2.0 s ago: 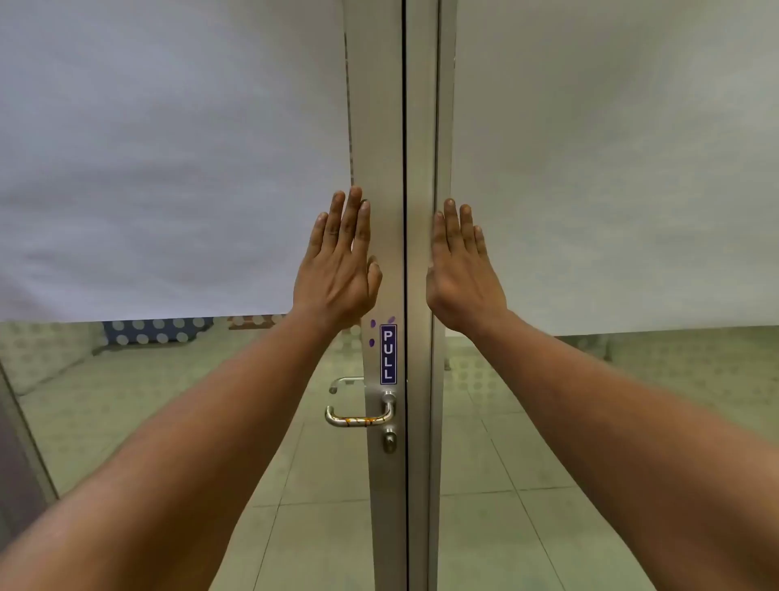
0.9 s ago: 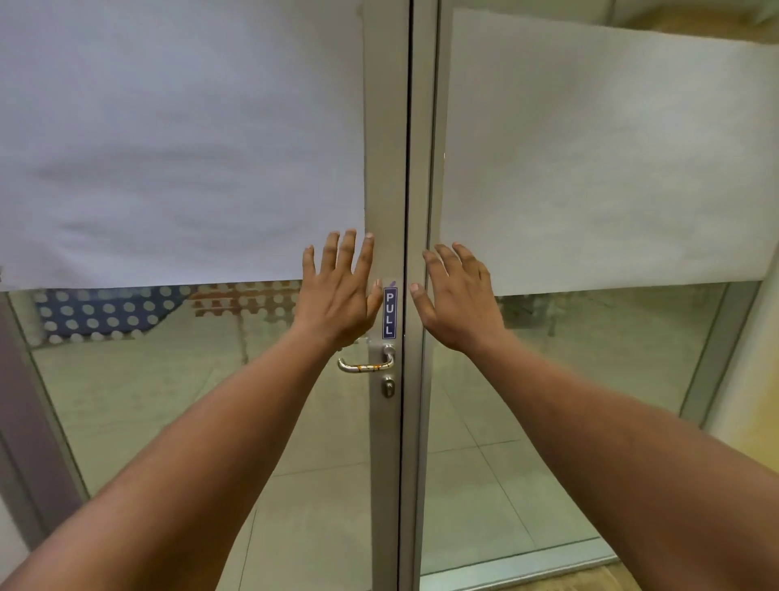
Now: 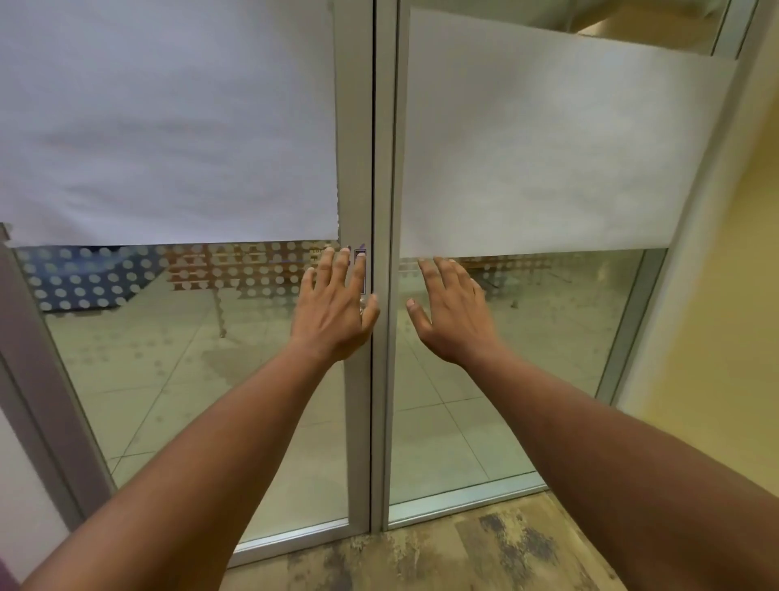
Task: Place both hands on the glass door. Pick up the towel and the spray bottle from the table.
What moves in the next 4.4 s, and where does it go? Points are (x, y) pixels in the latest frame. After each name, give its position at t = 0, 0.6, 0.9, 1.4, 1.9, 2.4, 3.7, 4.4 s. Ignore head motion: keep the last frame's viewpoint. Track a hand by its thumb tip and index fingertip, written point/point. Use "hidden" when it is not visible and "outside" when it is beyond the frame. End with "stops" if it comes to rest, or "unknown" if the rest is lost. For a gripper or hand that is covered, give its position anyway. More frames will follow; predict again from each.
left hand: (375, 293)/(356, 251) (457, 404)/(425, 346) (503, 459)/(469, 394) (568, 568)/(526, 492) outside outside outside outside
right hand: (411, 299)/(425, 261) (490, 406)/(502, 354) (535, 470)/(553, 411) outside/(661, 544) outside outside outside outside

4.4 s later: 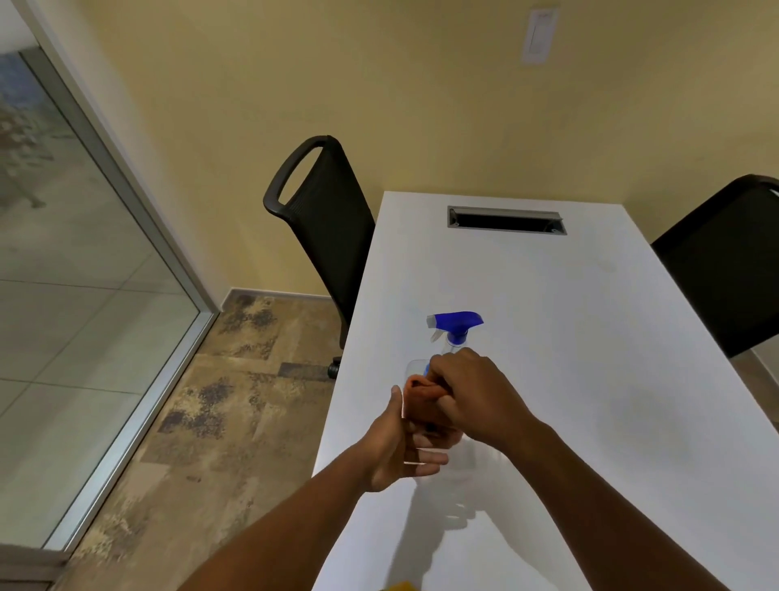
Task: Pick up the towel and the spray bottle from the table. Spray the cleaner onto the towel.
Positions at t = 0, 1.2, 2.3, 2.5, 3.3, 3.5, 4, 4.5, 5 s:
orange towel with black trim: (426, 408) (398, 381) (391, 366) (393, 359) (394, 363) (392, 362) (383, 354) (395, 356) (402, 364)
blue spray bottle: (455, 341) (455, 341) (478, 398) (481, 414) (496, 417) (493, 414) (503, 439) (523, 449) (518, 426)
left hand: (400, 387)/(445, 425) (392, 360)/(402, 366) (393, 352)/(386, 349) (392, 342)/(386, 342) (365, 328)/(393, 346) (363, 328)/(390, 345) (353, 322)/(382, 339) (364, 324)/(396, 339) (380, 332)/(397, 350)
right hand: (426, 381)/(431, 382) (471, 369)/(486, 337) (460, 314)/(460, 324) (435, 330)/(441, 343) (433, 335)/(445, 334) (432, 333)/(444, 335) (425, 369)/(441, 375) (442, 388)/(456, 384) (436, 348)/(455, 344)

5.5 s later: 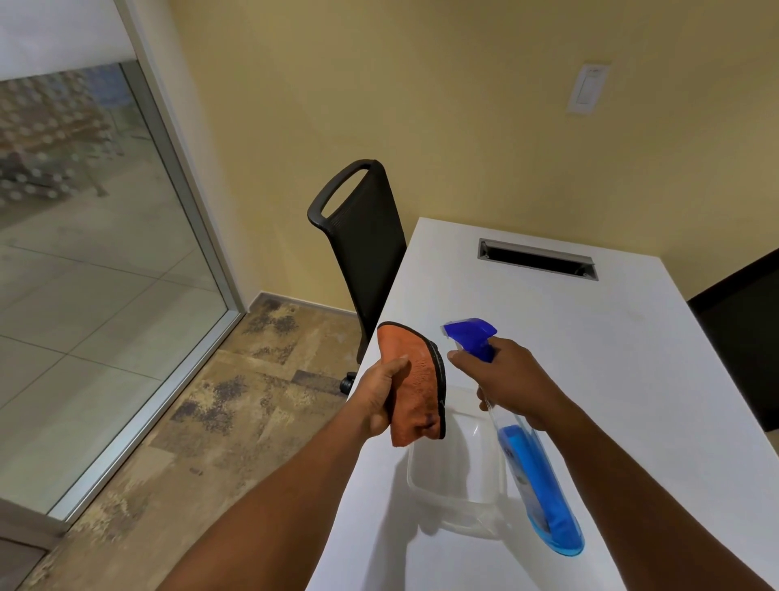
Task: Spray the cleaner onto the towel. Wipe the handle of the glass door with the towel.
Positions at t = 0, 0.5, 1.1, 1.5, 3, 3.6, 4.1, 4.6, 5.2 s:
orange towel with black trim: (414, 383) (416, 377) (391, 383) (384, 383) (392, 406) (364, 425) (256, 488) outside outside
blue spray bottle: (521, 446) (532, 469) (480, 392) (454, 390) (459, 390) (464, 389) (464, 389) (464, 389) hidden
left hand: (411, 358)/(406, 366) (416, 356)/(413, 364) (390, 361)/(388, 373) (384, 361)/(378, 371) (392, 385)/(383, 390) (360, 404)/(365, 407) (250, 462)/(266, 455) outside/(30, 558) outside
right hand: (452, 356)/(467, 353) (454, 381)/(468, 377) (463, 342)/(471, 337) (458, 357)/(461, 340) (461, 374)/(479, 346) (398, 392)/(384, 404) (256, 455)/(250, 464) outside/(9, 582) outside

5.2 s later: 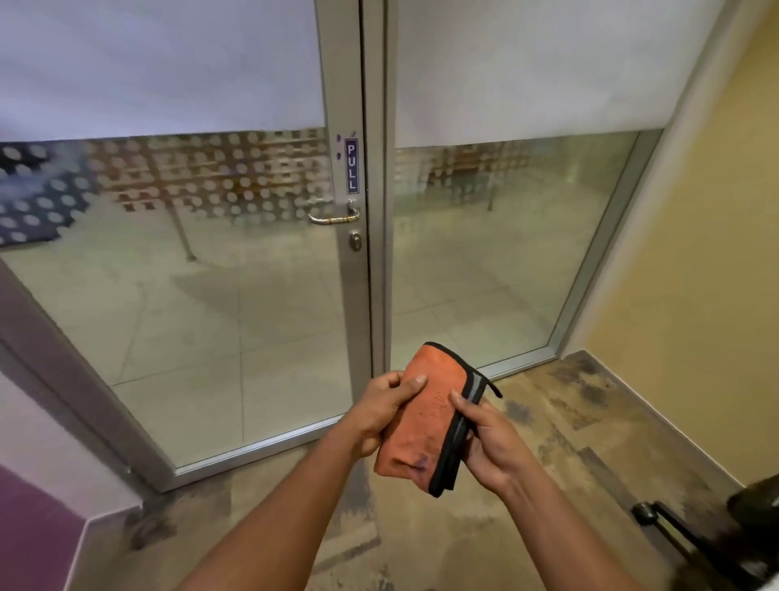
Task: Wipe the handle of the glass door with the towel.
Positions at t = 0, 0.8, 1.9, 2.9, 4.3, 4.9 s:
orange towel with black trim: (431, 418) (391, 268) (350, 168) (351, 140) (354, 156) (349, 166)
left hand: (426, 379)/(423, 385) (392, 237)/(386, 237) (326, 87)/(329, 54) (326, 111)/(343, 78) unknown
right hand: (446, 397)/(437, 391) (406, 249)/(397, 252) (361, 152)/(358, 151) (346, 133)/(350, 130) (361, 149)/(356, 149) (351, 155)/(346, 158)

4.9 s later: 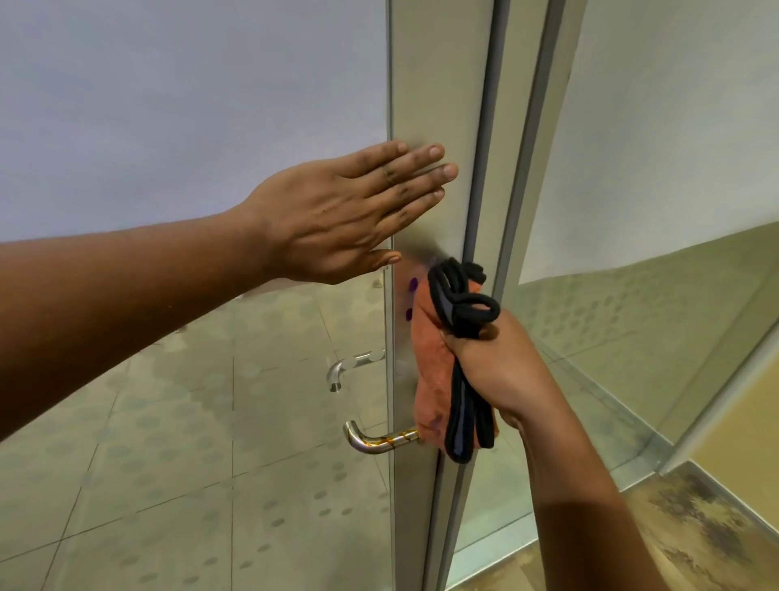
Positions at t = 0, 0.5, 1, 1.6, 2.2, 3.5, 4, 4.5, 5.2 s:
orange towel with black trim: (446, 353) (451, 344) (437, 354) (425, 333) (414, 428) (465, 365) (449, 314) (436, 325) (434, 301)
right hand: (448, 329)/(437, 335) (458, 312)/(441, 299) (448, 344)/(426, 302) (431, 333)/(416, 275) (422, 395)/(401, 375) (478, 358)/(443, 319) (471, 316)/(449, 273) (456, 330)/(437, 289) (461, 315)/(442, 260)

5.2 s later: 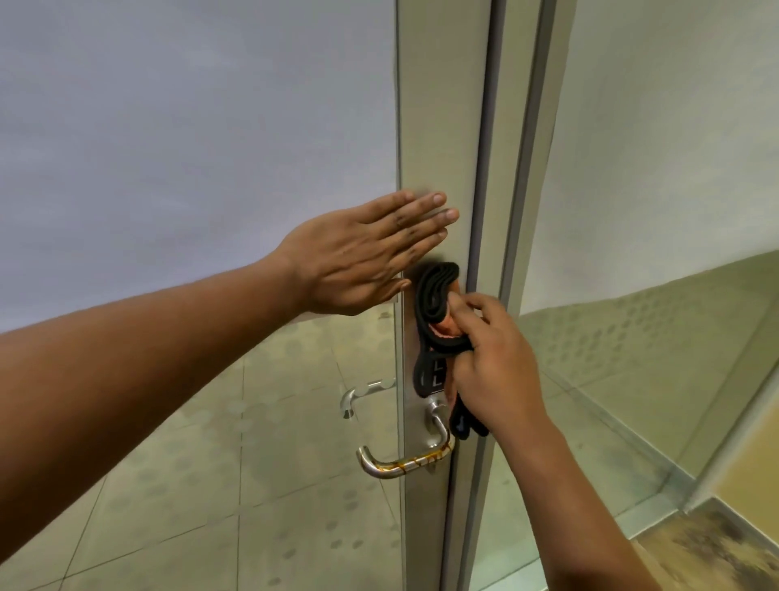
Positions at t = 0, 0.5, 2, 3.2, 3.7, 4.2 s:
orange towel with black trim: (441, 331) (422, 351) (462, 354) (449, 335) (419, 366) (480, 354)
right hand: (466, 344)/(447, 293) (444, 359)/(421, 334) (469, 330)/(477, 306) (460, 333)/(444, 304) (429, 366)/(417, 342) (473, 344)/(452, 319)

